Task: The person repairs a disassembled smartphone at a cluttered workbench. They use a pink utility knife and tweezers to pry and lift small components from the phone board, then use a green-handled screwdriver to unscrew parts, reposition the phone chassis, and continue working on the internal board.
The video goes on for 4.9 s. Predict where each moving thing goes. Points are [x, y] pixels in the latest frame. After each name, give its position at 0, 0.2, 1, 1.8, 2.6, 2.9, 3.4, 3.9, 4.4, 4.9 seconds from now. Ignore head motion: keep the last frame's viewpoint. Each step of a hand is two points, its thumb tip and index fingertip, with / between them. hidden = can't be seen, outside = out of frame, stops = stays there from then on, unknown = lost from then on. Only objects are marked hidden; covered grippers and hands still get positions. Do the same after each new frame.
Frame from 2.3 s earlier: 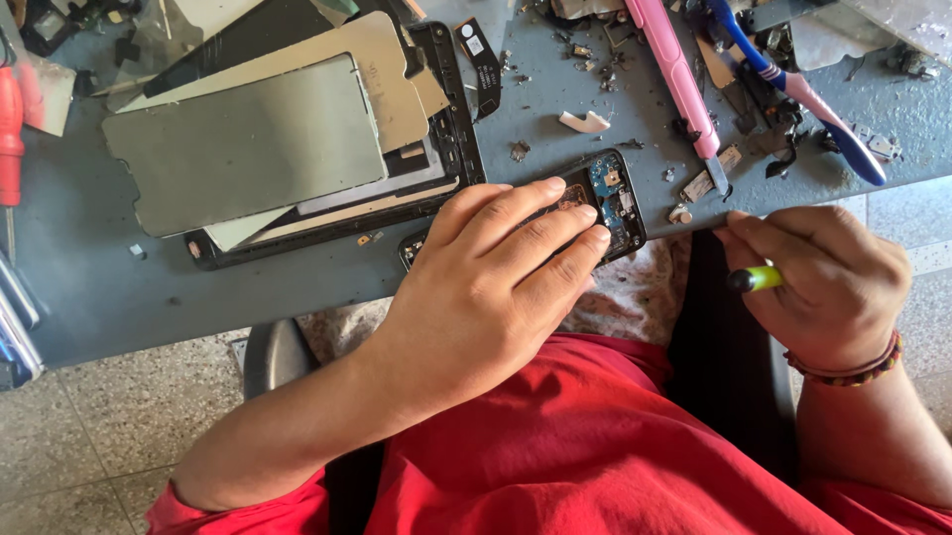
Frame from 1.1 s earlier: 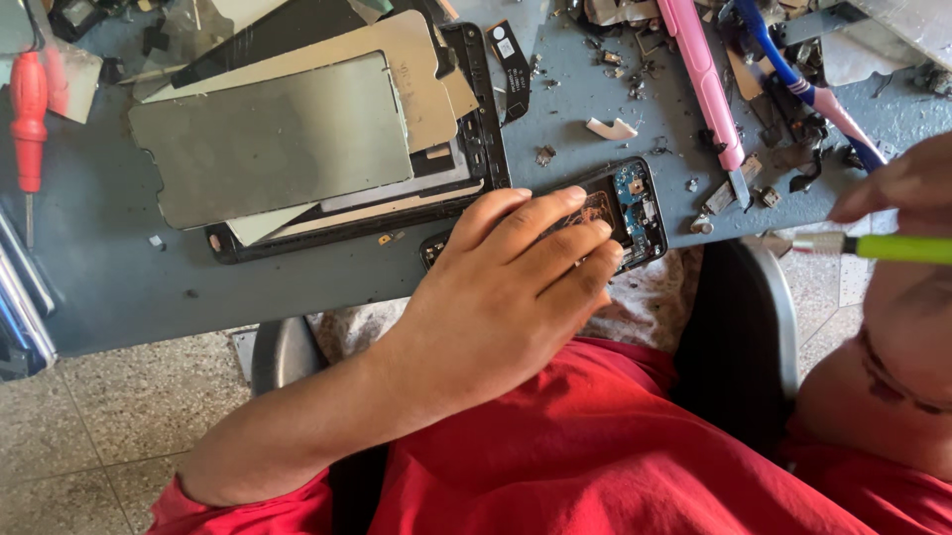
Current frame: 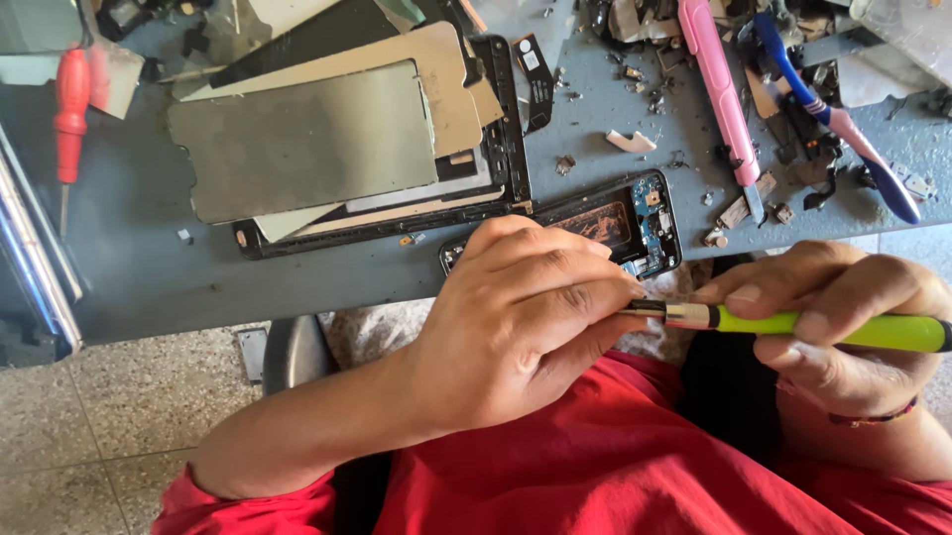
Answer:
green-handled screwdriver: [796, 324] [829, 263] [791, 194] [792, 278] [792, 293] [791, 287] [824, 204] [797, 179] [790, 176] [770, 185]
left hand: [632, 332]/[625, 289] [621, 296]/[616, 248] [611, 306]/[603, 269] [623, 312]/[626, 280] [612, 303]/[612, 283] [617, 289]/[604, 244] [653, 332]/[642, 220] [635, 312]/[639, 207] [630, 308]/[636, 207] [630, 303]/[638, 204]
right hand: [786, 345]/[814, 317] [822, 280]/[854, 240] [759, 192]/[826, 175] [799, 284]/[835, 263] [774, 304]/[801, 266] [777, 297]/[781, 278] [871, 207]/[856, 197] [791, 182]/[816, 158] [777, 189]/[793, 156] [732, 204]/[743, 158]

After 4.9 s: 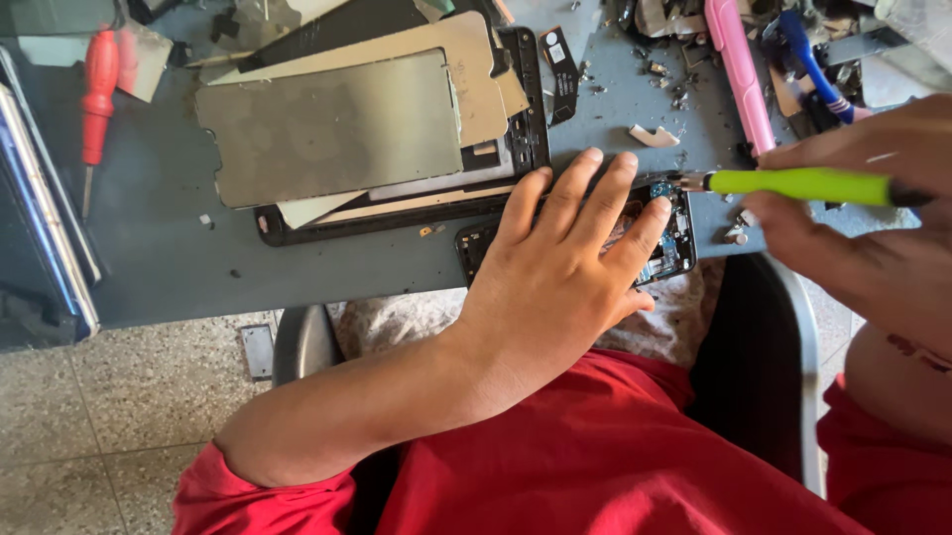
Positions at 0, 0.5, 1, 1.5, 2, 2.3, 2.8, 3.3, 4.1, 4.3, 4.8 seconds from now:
green-handled screwdriver: [796, 184] [771, 141] [745, 161] [734, 152] [733, 148] [739, 140] [740, 147] [759, 129] [743, 142] [747, 155] [823, 144]
black smartphone chassis with blue board: [577, 239] [573, 240] [560, 231] [555, 230] [554, 229] [554, 232] stops
left hand: [646, 304]/[658, 202] [630, 294]/[652, 203] [597, 246]/[636, 188] [588, 245]/[630, 187] [587, 246]/[629, 188] [588, 247]/[633, 186] [585, 246]/[634, 187] [586, 247]/[635, 189] [590, 250]/[631, 189] [589, 251]/[632, 191] [587, 258]/[626, 195]
right hand: [754, 204]/[768, 156] [708, 177]/[755, 124] [698, 177]/[719, 141] [696, 179]/[710, 127] [700, 194]/[722, 119] [697, 176]/[720, 102] [710, 177]/[731, 115] [700, 164]/[733, 91] [686, 174]/[718, 80] [718, 179]/[757, 94] [788, 159]/[847, 78]

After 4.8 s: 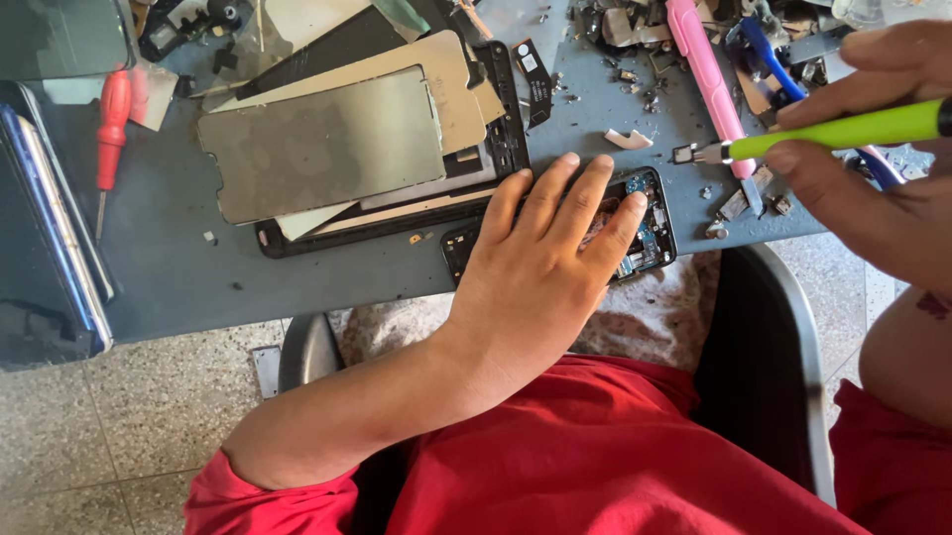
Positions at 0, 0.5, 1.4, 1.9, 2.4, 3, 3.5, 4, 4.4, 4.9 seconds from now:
green-handled screwdriver: [818, 135] [829, 145] [808, 249] [806, 266] [802, 268] [796, 265] [803, 256] [834, 230] [820, 238] [808, 233]
left hand: [597, 257]/[631, 195] [637, 306]/[630, 201] [647, 271]/[641, 249] [633, 273]/[623, 264] [640, 280]/[626, 265] [641, 277]/[623, 260] [636, 281]/[629, 232] [636, 326]/[650, 238] [628, 282]/[644, 228] [631, 284]/[644, 228]
right hand: [786, 152]/[836, 72] [820, 159]/[811, 132] [838, 257]/[843, 222] [835, 268]/[842, 246] [829, 275]/[839, 251] [816, 270]/[817, 237] [836, 259]/[841, 232] [830, 228]/[816, 209] [792, 236]/[785, 208] [792, 246]/[813, 191]

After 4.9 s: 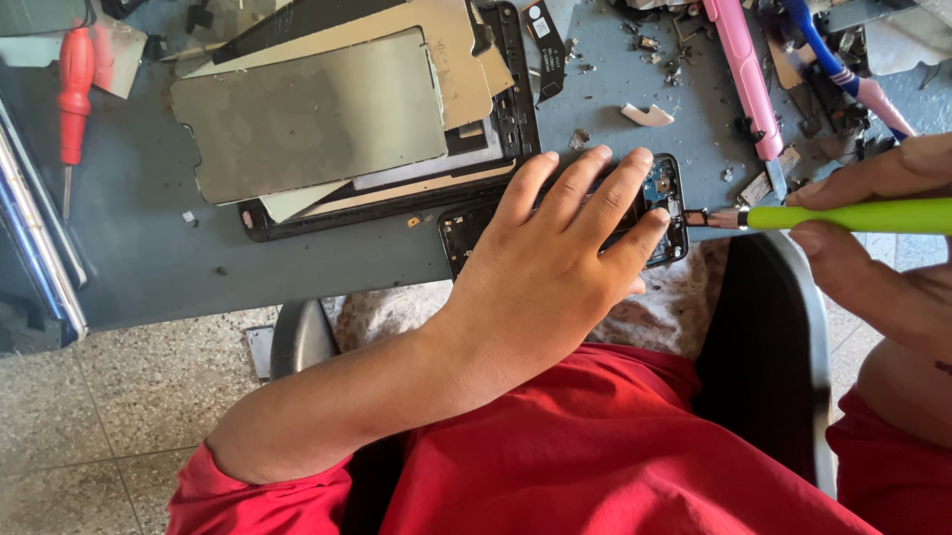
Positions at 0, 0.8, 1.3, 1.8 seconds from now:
green-handled screwdriver: [821, 217] [809, 206] [792, 206] [790, 204]
left hand: [638, 269]/[653, 211] [637, 264]/[653, 206] [636, 260]/[653, 204] [618, 247]/[650, 202]
right hand: [803, 230]/[829, 174] [778, 232]/[812, 175] [779, 235]/[796, 184] [760, 234]/[789, 185]

